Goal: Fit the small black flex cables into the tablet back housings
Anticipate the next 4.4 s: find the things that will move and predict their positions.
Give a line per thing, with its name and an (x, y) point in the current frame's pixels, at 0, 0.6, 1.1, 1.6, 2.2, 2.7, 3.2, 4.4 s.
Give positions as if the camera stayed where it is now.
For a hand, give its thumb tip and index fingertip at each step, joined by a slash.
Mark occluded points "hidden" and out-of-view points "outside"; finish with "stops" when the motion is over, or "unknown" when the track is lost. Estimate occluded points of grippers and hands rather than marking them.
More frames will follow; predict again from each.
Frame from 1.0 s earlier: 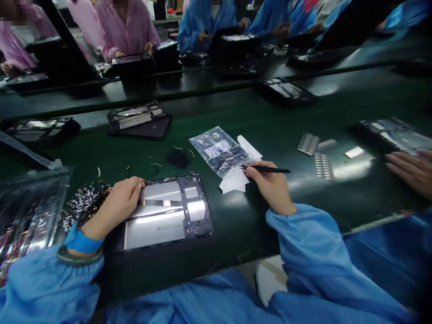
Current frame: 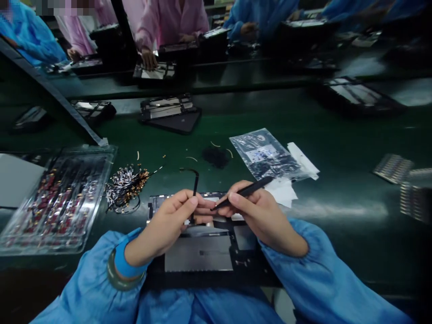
black tweezers: (243, 193) (225, 186) (217, 185) (203, 195) (188, 221) (215, 203) (197, 216) (212, 218)
small black flex cable: (196, 178) (176, 180) (169, 183) (185, 192) (170, 214) (199, 195) (196, 196) (203, 194)
left hand: (207, 197)/(208, 206) (180, 199)/(185, 207) (173, 200)/(178, 208) (184, 212)/(190, 208) (164, 214)/(164, 220) unknown
right hand: (227, 194)/(229, 196) (210, 184)/(214, 188) (199, 187)/(204, 189) (185, 196)/(184, 200) (182, 216)/(182, 220) (217, 200)/(209, 195) (207, 208)/(201, 200) (223, 210)/(213, 204)

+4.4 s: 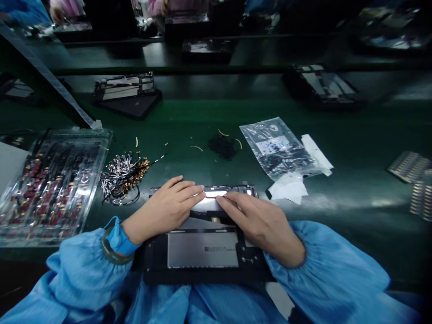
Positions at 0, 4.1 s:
black foam pad: (204, 277) (311, 201)
right hand: (232, 206)/(220, 199) (246, 226)/(253, 233)

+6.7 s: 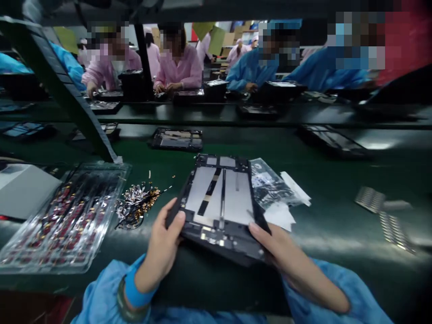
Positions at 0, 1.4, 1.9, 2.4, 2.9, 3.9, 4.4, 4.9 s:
black tweezers: hidden (319, 210) (278, 219) (232, 215) (228, 216) (226, 218) stops
black and silver tablet housing: (219, 202) (197, 266) (216, 273) stops
black foam pad: (219, 253) (217, 320) outside stops
left hand: (182, 210)/(177, 198) (195, 213)/(191, 204) (230, 240)/(227, 224) (223, 240)/(217, 236) (217, 238)/(216, 239) (213, 241)/(211, 243) stops
right hand: (249, 221)/(249, 233) (296, 205)/(299, 205) (258, 220)/(259, 221) (224, 212)/(225, 218) (221, 213)/(223, 219) (217, 216)/(220, 220) stops

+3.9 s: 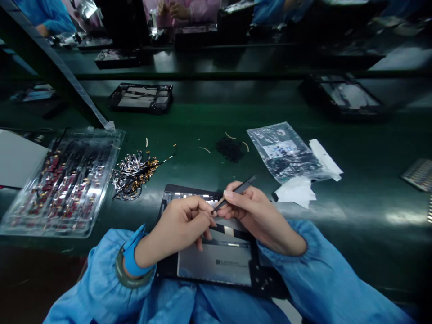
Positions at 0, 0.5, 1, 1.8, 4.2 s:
black tweezers: (234, 194) (233, 194) (233, 194) (234, 193) outside
right hand: (223, 192)/(226, 196) (222, 193)/(225, 197) (222, 192)/(225, 196) (223, 193)/(226, 197) outside

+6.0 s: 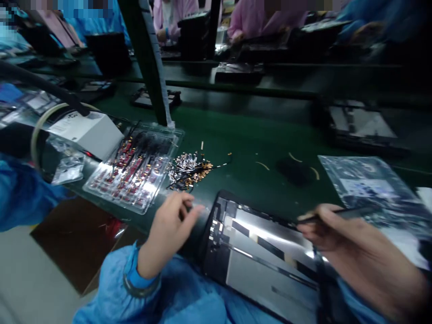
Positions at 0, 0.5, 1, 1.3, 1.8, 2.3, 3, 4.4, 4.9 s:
black tweezers: (337, 214) (349, 211) (338, 212) (327, 216) (276, 231) (275, 243) (302, 240) (373, 236) (279, 245)
small black flex cable: hidden hidden (152, 155) (145, 147) (248, 187) (258, 204) (240, 192) (328, 215) (283, 218)
left hand: (198, 206)/(192, 202) (155, 164)/(151, 158) (151, 155)/(147, 154) (148, 151)/(147, 153) (241, 208)/(246, 211) (243, 214)/(251, 221) (253, 208)/(257, 211) unknown
right hand: (307, 208)/(302, 218) (317, 203)/(315, 206) (300, 203)/(301, 209) (290, 207)/(295, 213) (274, 218)/(261, 208) (270, 224)/(258, 216) (283, 220)/(275, 212) (348, 228)/(333, 221) (298, 239)/(285, 223)

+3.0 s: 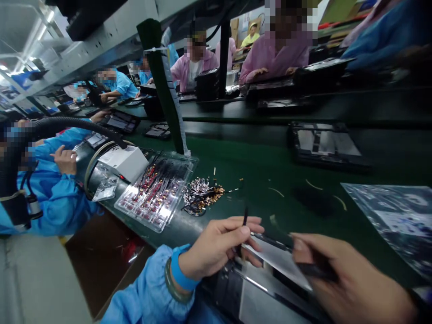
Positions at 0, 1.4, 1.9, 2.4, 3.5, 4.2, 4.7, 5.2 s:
black tweezers: (312, 269) (398, 276) (299, 281) (295, 276) (341, 308) (342, 311) outside outside
black and silver tablet housing: (273, 288) (273, 288) (273, 288) (273, 288) (273, 288) (273, 288) (287, 266) (223, 205)
black foam pad: outside outside outside outside outside outside outside (291, 317)
small black flex cable: (245, 214) (344, 247) (301, 250) (297, 248) (313, 252) (316, 252) hidden hidden
right hand: (289, 246)/(284, 238) (365, 262)/(353, 255) (320, 275)/(304, 256) (319, 273)/(303, 257) (364, 300)/(331, 274) (388, 315)/(343, 282) outside outside/(340, 319)

